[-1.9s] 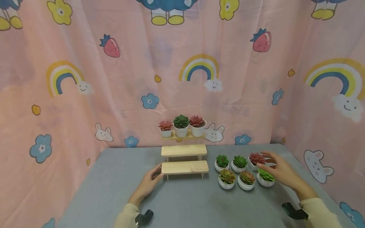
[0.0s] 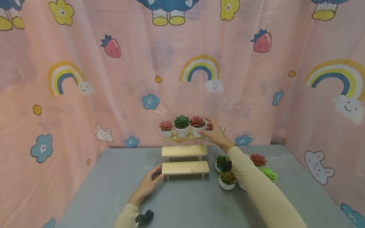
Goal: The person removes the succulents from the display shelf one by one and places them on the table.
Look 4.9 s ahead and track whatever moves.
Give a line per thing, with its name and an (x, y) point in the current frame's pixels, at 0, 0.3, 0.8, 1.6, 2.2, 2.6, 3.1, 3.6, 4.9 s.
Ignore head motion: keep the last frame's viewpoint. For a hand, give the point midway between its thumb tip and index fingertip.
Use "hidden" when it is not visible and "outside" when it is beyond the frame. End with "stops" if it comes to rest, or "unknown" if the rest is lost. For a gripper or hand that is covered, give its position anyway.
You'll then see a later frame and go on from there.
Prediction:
red succulent in round white pot: (198, 126) (198, 126) (198, 126) (204, 126) (207, 128) (208, 131) (210, 134) (213, 140) (224, 159)
right hand: (207, 124) (204, 123) (204, 123) (210, 124) (213, 126) (214, 129) (216, 132) (218, 137) (229, 155)

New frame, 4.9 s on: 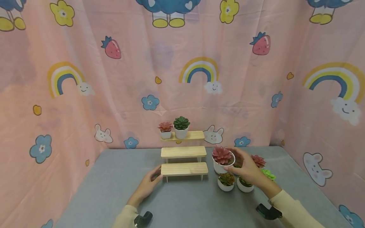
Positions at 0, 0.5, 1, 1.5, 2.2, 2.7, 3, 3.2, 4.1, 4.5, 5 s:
red succulent in round white pot: (222, 160) (225, 173) (230, 189) (233, 195) (234, 198) stops
right hand: (228, 156) (231, 168) (236, 185) (239, 191) (239, 193) (242, 192) (245, 186) (246, 180) (232, 156) (223, 151) (213, 144)

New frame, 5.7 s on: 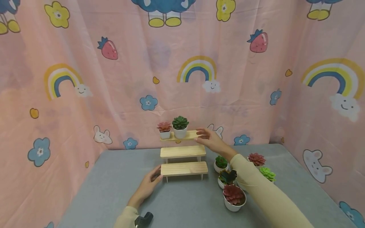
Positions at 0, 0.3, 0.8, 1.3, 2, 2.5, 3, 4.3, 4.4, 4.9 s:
dark green succulent in round white pot: (180, 127) (180, 127) (180, 127) (180, 127) (183, 126) (188, 126) (195, 129) (217, 143) (219, 145) (226, 154)
right hand: (200, 134) (197, 129) (190, 125) (188, 124) (188, 126) (195, 125) (203, 127) (224, 142) (225, 143) (233, 150)

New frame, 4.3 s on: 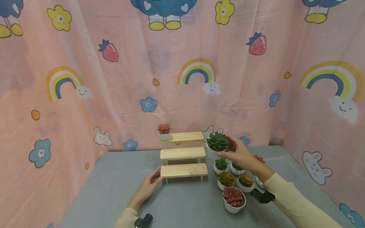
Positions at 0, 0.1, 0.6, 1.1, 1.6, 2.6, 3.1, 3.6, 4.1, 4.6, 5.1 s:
dark green succulent in round white pot: (217, 144) (218, 146) (225, 155) (232, 162) (242, 171) (260, 188) (258, 196) (257, 199) (254, 198) stops
right hand: (223, 144) (224, 145) (233, 152) (239, 159) (250, 167) (269, 185) (267, 192) (266, 194) (268, 170) (237, 152) (213, 144)

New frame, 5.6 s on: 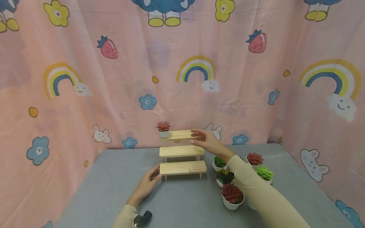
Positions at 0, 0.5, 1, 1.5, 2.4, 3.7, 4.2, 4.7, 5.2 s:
pink-red succulent in small white pot: (163, 129) (163, 129) (163, 129) (164, 130) (176, 128) (207, 145) (221, 149) (236, 155) (250, 159)
right hand: (195, 135) (180, 129) (174, 127) (169, 130) (182, 128) (211, 144) (225, 148) (240, 153) (255, 158)

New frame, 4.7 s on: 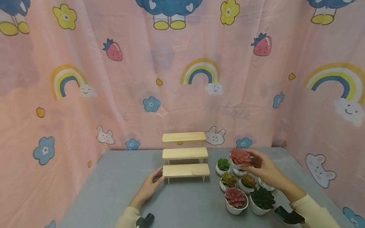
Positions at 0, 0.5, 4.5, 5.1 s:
pink-red succulent in small white pot: (241, 158) (254, 163) (283, 199) (283, 199)
right hand: (244, 157) (259, 162) unknown

